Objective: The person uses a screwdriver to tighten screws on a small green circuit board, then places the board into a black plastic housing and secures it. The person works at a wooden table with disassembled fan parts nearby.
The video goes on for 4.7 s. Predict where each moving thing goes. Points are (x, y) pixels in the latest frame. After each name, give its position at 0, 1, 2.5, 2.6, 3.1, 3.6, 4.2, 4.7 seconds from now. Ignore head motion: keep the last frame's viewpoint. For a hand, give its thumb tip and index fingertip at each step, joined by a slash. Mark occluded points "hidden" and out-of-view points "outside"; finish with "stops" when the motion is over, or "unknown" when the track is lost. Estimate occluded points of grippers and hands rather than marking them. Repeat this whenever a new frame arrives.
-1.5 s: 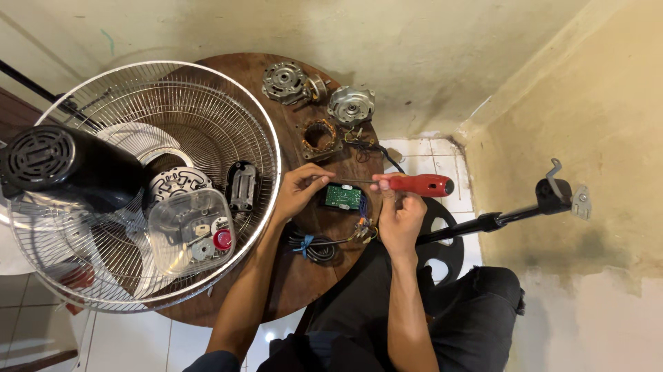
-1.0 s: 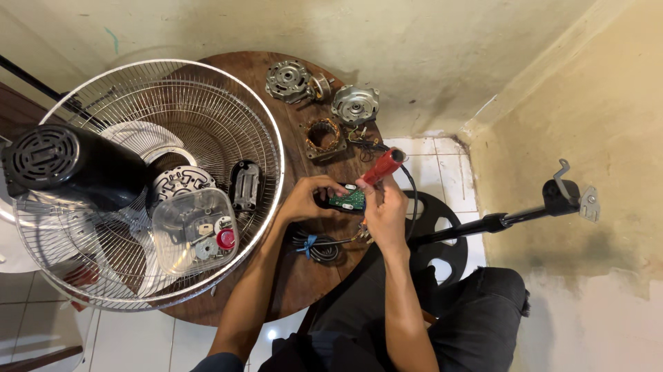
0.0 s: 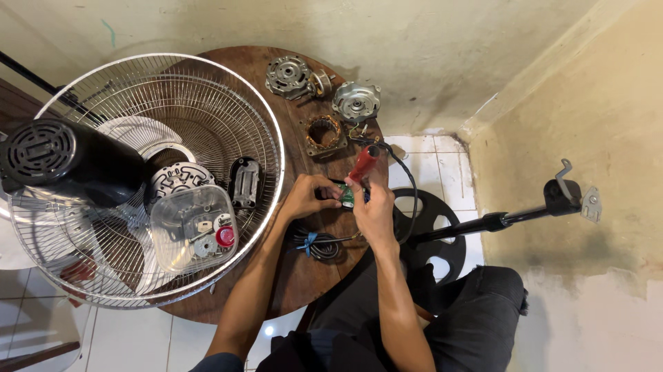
right hand: (350, 179)/(358, 174) (345, 182)/(352, 175) (343, 181)/(345, 176) (343, 180)/(350, 176) (341, 184)/(345, 180) (341, 187)/(343, 179) stops

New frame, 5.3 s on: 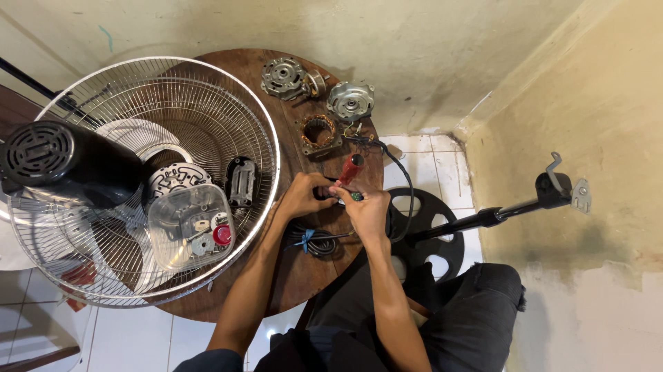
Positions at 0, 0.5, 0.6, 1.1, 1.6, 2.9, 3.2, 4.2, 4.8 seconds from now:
red-handled screwdriver: (350, 170) (344, 177) (343, 174) (357, 177) (360, 162) (352, 154) (341, 169) (359, 177) (356, 177)

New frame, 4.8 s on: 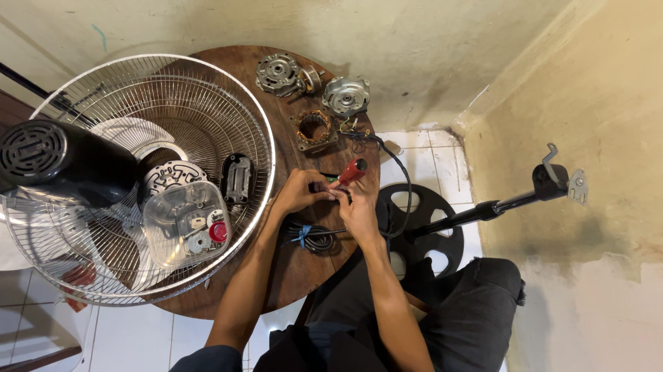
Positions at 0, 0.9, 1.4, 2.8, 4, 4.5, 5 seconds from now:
red-handled screwdriver: (351, 174) (363, 169) (351, 167) (351, 166) (366, 161) (366, 160) (349, 149)
left hand: (331, 198)/(330, 187) (319, 185)/(332, 171) (326, 184)/(327, 170) (326, 185)/(327, 171) (327, 185)/(331, 176) stops
right hand: (338, 189)/(333, 185) (354, 175)/(358, 157) (340, 174)/(352, 161) (342, 179)/(348, 150) (357, 170)/(368, 147) (359, 170)/(368, 144) (346, 161)/(345, 147)

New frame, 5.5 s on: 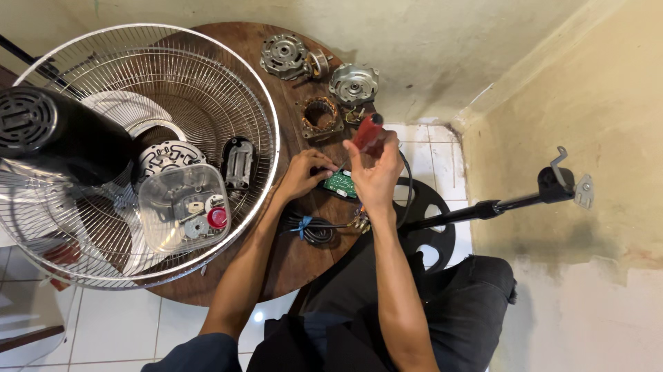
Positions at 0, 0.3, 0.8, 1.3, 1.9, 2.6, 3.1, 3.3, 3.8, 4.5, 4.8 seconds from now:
red-handled screwdriver: (364, 137) (378, 141) (386, 148) (380, 148) (354, 147) (365, 151) (438, 181) (437, 185) (423, 182) (387, 183) (389, 184)
green circuit board in black housing: (341, 184) (341, 185) (341, 183) (344, 181) (338, 185) (343, 185) (350, 188) (358, 190) (348, 191) stops
left hand: (330, 175)/(335, 168) (328, 175)/(335, 167) (329, 175)/(334, 166) (329, 173)/(334, 164) (330, 177)/(335, 168) (330, 177)/(336, 166) (340, 171)/(340, 164) (350, 180)/(350, 170) (299, 218)/(316, 198) (273, 177)/(257, 153) (264, 182)/(249, 152)
right hand: (347, 142)/(370, 138) (362, 142)/(382, 142) (367, 151)/(382, 139) (362, 156)/(370, 139) (345, 160)/(347, 150) (353, 160)/(358, 145) (425, 188)/(428, 172) (424, 189)/(429, 178) (415, 190)/(416, 181) (381, 196)/(383, 185) (384, 193)/(383, 181)

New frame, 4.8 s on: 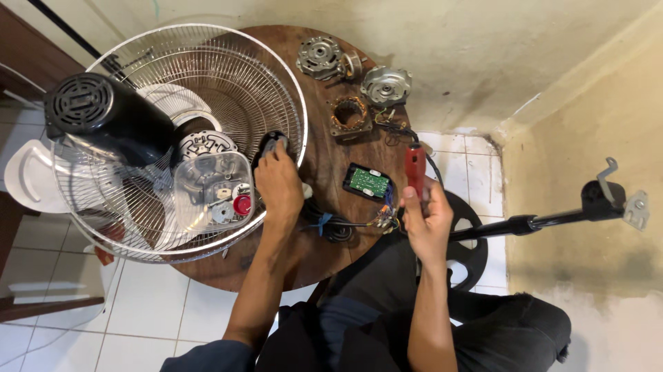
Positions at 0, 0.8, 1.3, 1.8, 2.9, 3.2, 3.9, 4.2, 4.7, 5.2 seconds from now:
red-handled screwdriver: (415, 181) (456, 192) (453, 187) (451, 186) (431, 185) (429, 188) (412, 193) (439, 192) (452, 195) (446, 189)
green circuit board in black housing: (368, 183) (368, 183) (368, 183) (368, 183) (368, 183) (385, 181) (394, 178) (410, 162) (413, 153) (431, 168)
black plastic housing cover: (270, 149) (420, 174) (408, 177) (404, 174) (346, 161) (333, 159) stops
left hand: (291, 172)/(280, 142) (412, 172)/(429, 152) (408, 184)/(423, 150) (389, 174)/(406, 145) (352, 166)/(368, 150) (366, 189)/(374, 174) (376, 188)/(387, 157) (402, 173)/(408, 149) (407, 157)/(415, 136) (419, 174)/(404, 162)
right hand: (409, 188)/(410, 177) (430, 194)/(441, 181) (438, 186)/(437, 192) (435, 187)/(433, 187) (419, 188)/(419, 177) (413, 190)/(417, 184) (389, 207)/(409, 202) (408, 195)/(420, 192) (421, 185)/(435, 192) (425, 183)/(434, 175)

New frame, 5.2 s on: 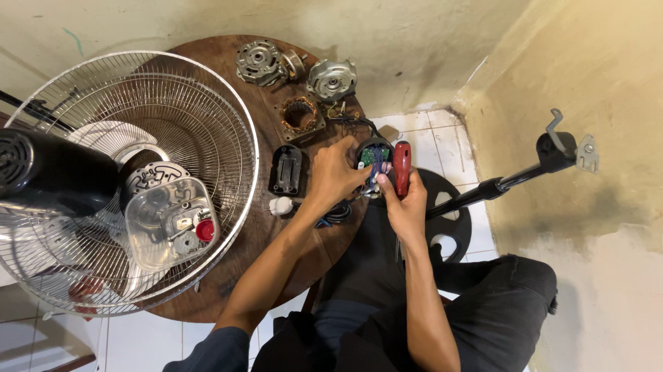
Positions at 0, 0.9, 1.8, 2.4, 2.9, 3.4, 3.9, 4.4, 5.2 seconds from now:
red-handled screwdriver: (401, 177) (417, 179) (383, 183) (393, 181) (397, 180) (387, 181) stops
green circuit board in black housing: (374, 163) (381, 168) (345, 141) (363, 153) (359, 151) (352, 149) stops
left hand: (372, 168)/(355, 159) (378, 169)/(377, 145) (348, 132)/(346, 124) (358, 138)/(362, 133) (374, 160)/(361, 131) (366, 147)/(352, 130) (373, 149)/(346, 131) (369, 155)/(344, 135) (370, 157)/(351, 127)
right hand: (379, 175)/(387, 166) (383, 176)/(406, 163) (364, 192)/(371, 181) (373, 180)/(378, 176) (370, 182)/(381, 175) (370, 180)/(371, 180) (372, 179)/(381, 185) (374, 185)/(384, 188) (373, 181)/(378, 183)

